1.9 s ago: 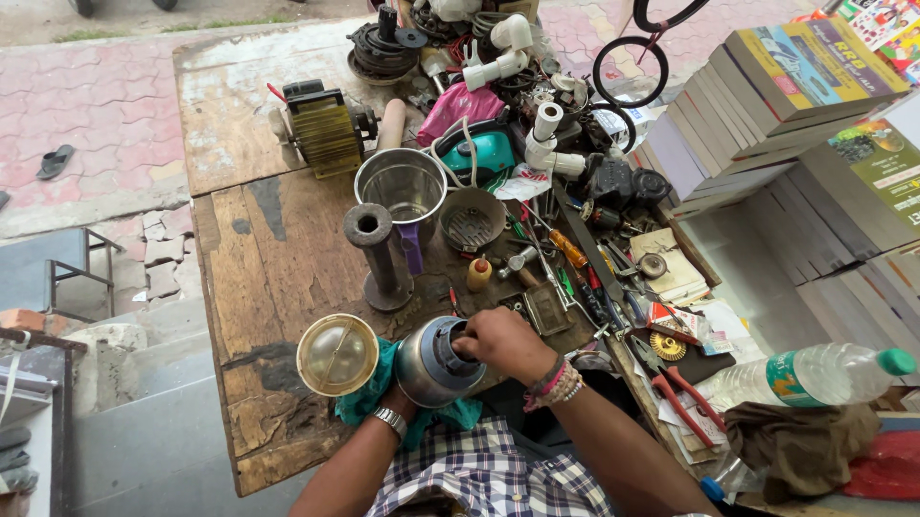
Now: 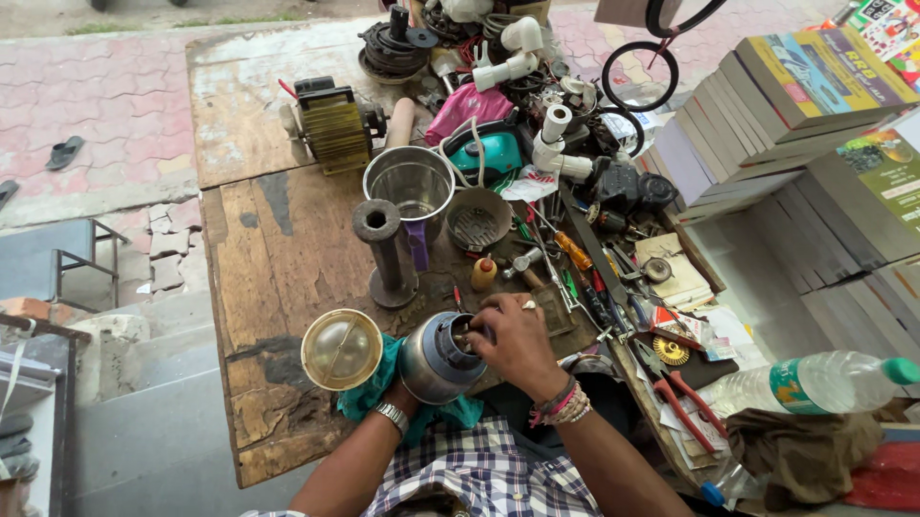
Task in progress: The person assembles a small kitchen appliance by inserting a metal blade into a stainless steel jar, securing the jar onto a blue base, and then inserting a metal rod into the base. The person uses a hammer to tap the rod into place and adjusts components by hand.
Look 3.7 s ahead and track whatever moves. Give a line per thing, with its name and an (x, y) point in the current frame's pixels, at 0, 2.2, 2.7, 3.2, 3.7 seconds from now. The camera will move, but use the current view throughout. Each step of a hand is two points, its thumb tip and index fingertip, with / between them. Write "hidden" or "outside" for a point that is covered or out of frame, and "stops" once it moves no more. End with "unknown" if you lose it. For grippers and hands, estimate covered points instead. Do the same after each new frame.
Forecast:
right hand: (475, 338)/(477, 323) (473, 348)/(483, 335) (472, 349)/(479, 334) (464, 345)/(468, 324) (477, 359)/(480, 338)

